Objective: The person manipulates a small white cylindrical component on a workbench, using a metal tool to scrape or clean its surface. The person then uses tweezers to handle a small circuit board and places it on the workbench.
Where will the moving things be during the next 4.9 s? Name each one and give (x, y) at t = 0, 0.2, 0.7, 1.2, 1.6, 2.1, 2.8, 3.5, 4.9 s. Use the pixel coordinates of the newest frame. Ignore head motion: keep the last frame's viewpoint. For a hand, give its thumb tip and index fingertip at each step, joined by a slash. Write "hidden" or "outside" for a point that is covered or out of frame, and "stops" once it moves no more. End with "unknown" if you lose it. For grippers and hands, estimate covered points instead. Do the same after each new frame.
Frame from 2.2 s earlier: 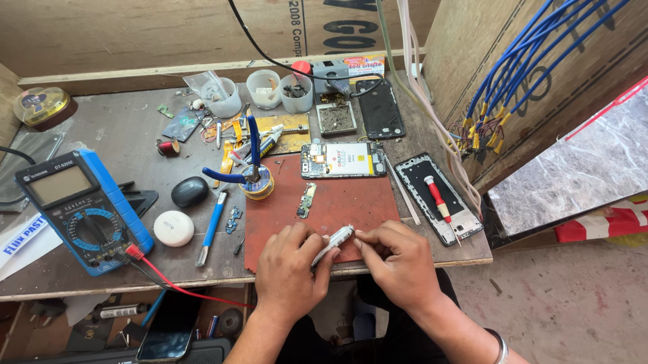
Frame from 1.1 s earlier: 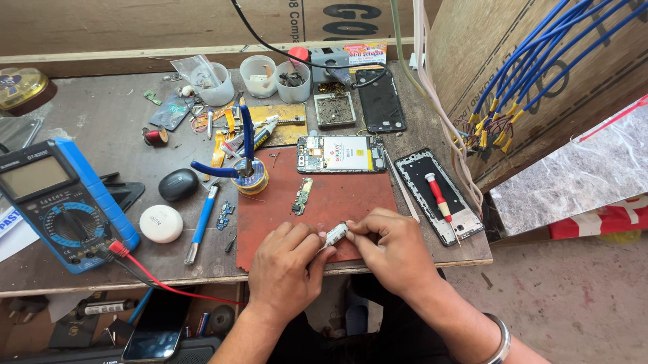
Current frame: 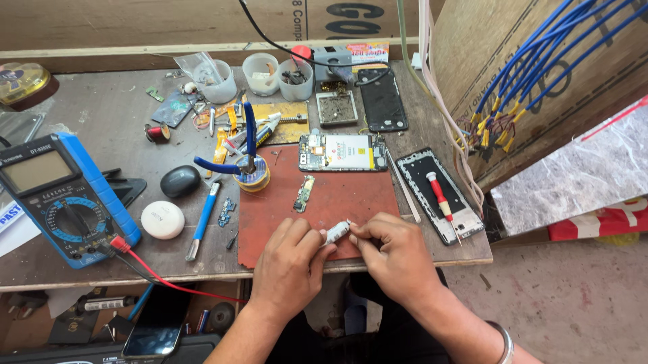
left hand: (331, 245)/(321, 244) (331, 245)/(321, 244) (331, 246)/(322, 246) (332, 245)/(320, 247) (332, 246)/(322, 246) (331, 246)/(322, 246) (331, 244)/(321, 245) (330, 245)/(320, 244) (329, 239)/(326, 218)

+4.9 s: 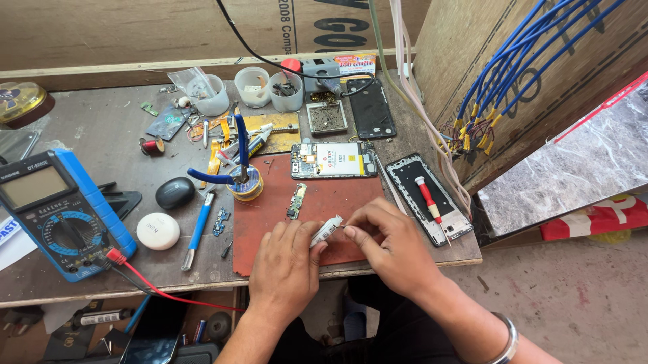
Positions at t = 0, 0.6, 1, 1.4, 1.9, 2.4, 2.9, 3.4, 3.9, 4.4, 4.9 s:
left hand: (323, 245)/(319, 224) (325, 245)/(322, 222) (325, 247)/(324, 224) (328, 248)/(324, 223) (326, 246)/(325, 223) (321, 247)/(321, 228) (310, 236)/(309, 223) (332, 225)/(322, 206) (336, 226)/(329, 211) (327, 221)/(324, 210) (335, 224)/(333, 218)
right hand: (354, 232)/(355, 230) (349, 230)/(354, 232) (353, 231)/(355, 231) (350, 231)/(354, 230) (346, 224)/(353, 222) (343, 225)/(346, 224) (329, 224)/(336, 219) (330, 227)/(334, 224) (323, 227)/(330, 218) (341, 229)/(346, 222) (344, 227)/(350, 221)

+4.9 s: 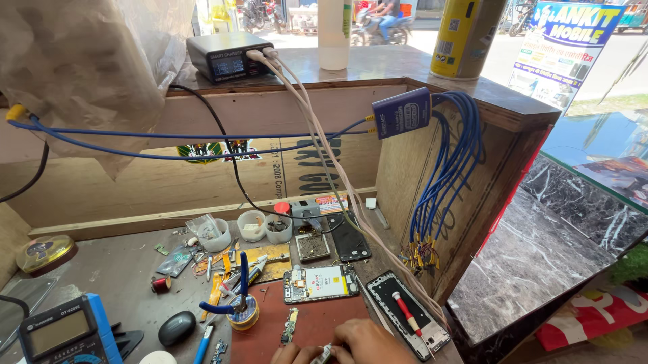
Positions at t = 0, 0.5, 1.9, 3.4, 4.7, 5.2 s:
left hand: (328, 349)/(325, 341) outside/(318, 355) outside/(316, 355) stops

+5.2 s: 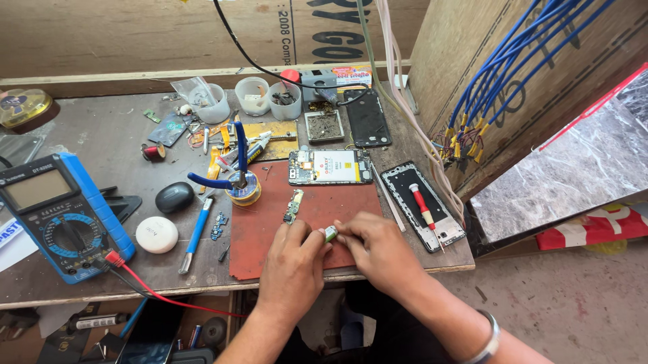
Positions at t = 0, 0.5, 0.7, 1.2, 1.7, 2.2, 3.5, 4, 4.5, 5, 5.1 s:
left hand: (327, 246)/(323, 240) (327, 246)/(323, 241) (327, 246)/(325, 239) (327, 247)/(324, 241) (327, 248)/(325, 238) (326, 247)/(324, 239) (320, 244)/(313, 223) (332, 245)/(320, 223) (322, 242)/(320, 221) (324, 243)/(324, 226) (324, 242)/(323, 227)
right hand: (344, 237)/(340, 229) (347, 240)/(343, 230) (341, 232)/(337, 224) (342, 234)/(337, 225) (343, 237)/(338, 230) (338, 231)/(334, 225) (358, 233)/(350, 226) (349, 233)/(353, 228) (349, 233)/(347, 221) (345, 235)/(342, 222) (344, 236)/(341, 222)

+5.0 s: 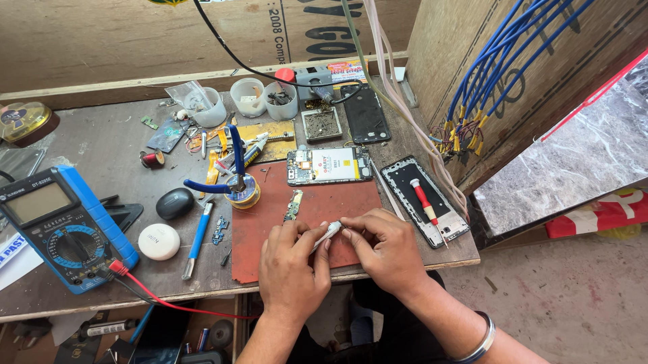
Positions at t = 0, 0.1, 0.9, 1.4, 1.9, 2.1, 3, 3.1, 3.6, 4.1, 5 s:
left hand: (326, 242)/(326, 225) (326, 242)/(324, 226) (326, 245)/(323, 235) (326, 246)/(327, 235) (326, 246)/(326, 235) (326, 247)/(327, 234) (327, 244)/(326, 238) (326, 245)/(328, 234) (325, 246)/(327, 236) (324, 245)/(323, 236) (319, 246)/(320, 222)
right hand: (348, 234)/(344, 220) (346, 234)/(343, 220) (343, 231)/(342, 225) (346, 233)/(344, 229) (344, 233)/(343, 231) (346, 234)/(343, 230) (346, 235)/(344, 231) (347, 236)/(348, 233) (344, 233)/(343, 229) (342, 231)/(340, 226) (348, 231)/(342, 211)

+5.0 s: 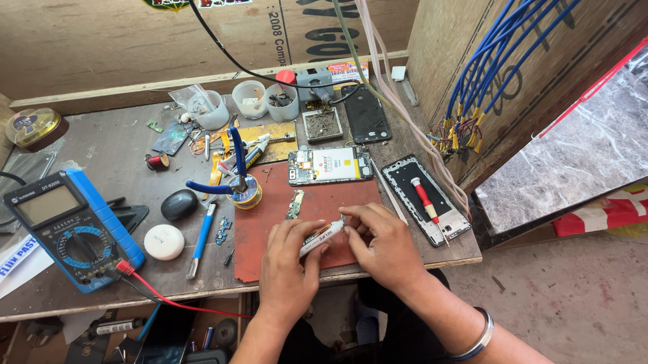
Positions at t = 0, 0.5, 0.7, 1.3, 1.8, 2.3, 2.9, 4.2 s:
small white glue tube: (320, 238) (319, 240) (320, 240) (314, 238) (325, 245) (323, 244) (319, 244) (301, 238)
thin metal pin: (343, 218) (344, 218) (342, 215) (355, 228) (362, 236) hidden hidden hidden
left hand: (321, 245)/(321, 222) (324, 248)/(323, 227) (324, 245)/(322, 226) (320, 241)/(317, 223) (330, 251)/(326, 234) (329, 250)/(325, 232) (324, 247)/(320, 230) (305, 239)/(300, 219)
right hand: (350, 230)/(344, 211) (354, 223)/(348, 214) (355, 223)/(349, 216) (359, 243)/(361, 237) (370, 241)/(371, 233) (362, 233)/(362, 222) (359, 241)/(358, 229) (353, 230)/(346, 225)

